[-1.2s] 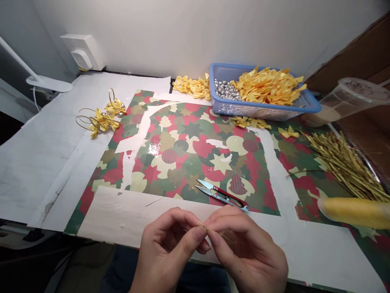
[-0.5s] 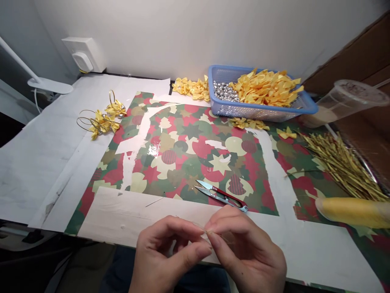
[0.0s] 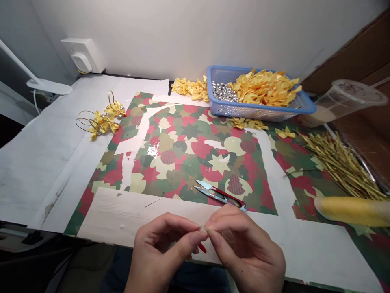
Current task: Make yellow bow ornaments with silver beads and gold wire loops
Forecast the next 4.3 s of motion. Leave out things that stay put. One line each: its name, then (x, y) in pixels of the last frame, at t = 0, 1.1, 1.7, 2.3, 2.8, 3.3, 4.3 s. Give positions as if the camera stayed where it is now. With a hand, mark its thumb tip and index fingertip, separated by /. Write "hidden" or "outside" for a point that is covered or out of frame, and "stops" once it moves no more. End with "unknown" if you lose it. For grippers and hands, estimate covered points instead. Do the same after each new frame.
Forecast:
red needle threader: (202, 247) (204, 222) (197, 220) (199, 221) (198, 222) (194, 223) (198, 228)
thin yellow thread: (204, 229) hidden (221, 237) (222, 236) (207, 228) stops
left hand: (203, 229)/(198, 235) (192, 225)/(182, 238) (192, 224)/(198, 226) (194, 227)/(199, 228) (193, 225)/(192, 214) (189, 224)/(188, 210) (191, 235)/(190, 225)

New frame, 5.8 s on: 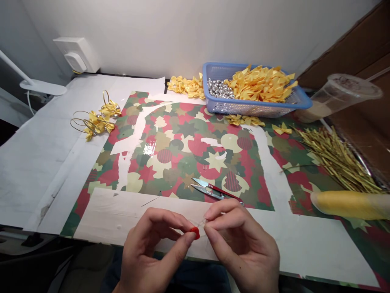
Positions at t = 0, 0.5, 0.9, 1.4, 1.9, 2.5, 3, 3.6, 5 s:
red needle threader: (194, 233) (198, 240) (194, 239) (191, 244) (190, 245) (189, 244) (174, 223) (172, 226) (172, 226)
thin yellow thread: (202, 225) (205, 228) (194, 224) (193, 226) (191, 224) (190, 223) (194, 231) (193, 232) (196, 227)
left hand: (190, 231)/(182, 228) (198, 233)/(177, 237) (190, 235)/(171, 245) (185, 240)/(166, 257) (186, 242)/(163, 259) (184, 239)/(162, 259) (167, 228)/(170, 224) (155, 202)/(152, 211) (175, 215)/(179, 220)
right hand: (207, 223)/(210, 235) (211, 233)/(223, 253) (204, 227)/(214, 241) (204, 241)/(219, 257) (197, 241)/(206, 249) (209, 246)/(216, 254) (212, 215)/(223, 228) (207, 211)/(216, 223) (214, 206)/(214, 207)

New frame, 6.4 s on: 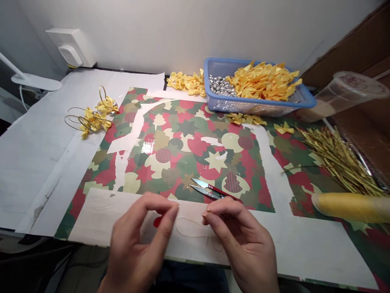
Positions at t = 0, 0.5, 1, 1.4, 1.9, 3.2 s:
red needle threader: (158, 221) (140, 210) (146, 205) (150, 201) (155, 197) (155, 197)
thin yellow thread: (194, 230) (202, 230) (205, 230) (215, 231) hidden (228, 237)
left hand: (170, 208)/(174, 214) (155, 200)/(153, 205) (162, 200)/(171, 197) (179, 206)/(187, 204) (223, 213)/(230, 221) (183, 225)/(195, 235)
right hand: (209, 210)/(210, 216) (233, 201)/(231, 204) (246, 195)/(243, 198) (252, 194)/(248, 195) (260, 196)/(253, 196) (262, 195)/(259, 195)

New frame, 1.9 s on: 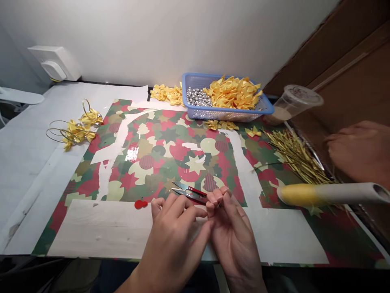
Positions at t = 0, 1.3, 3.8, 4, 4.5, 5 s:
thin yellow thread: hidden (203, 235) hidden hidden hidden outside
left hand: (201, 214)/(206, 220) (164, 229)/(174, 237) unknown
right hand: (224, 195)/(222, 196) (231, 195)/(229, 195) unknown

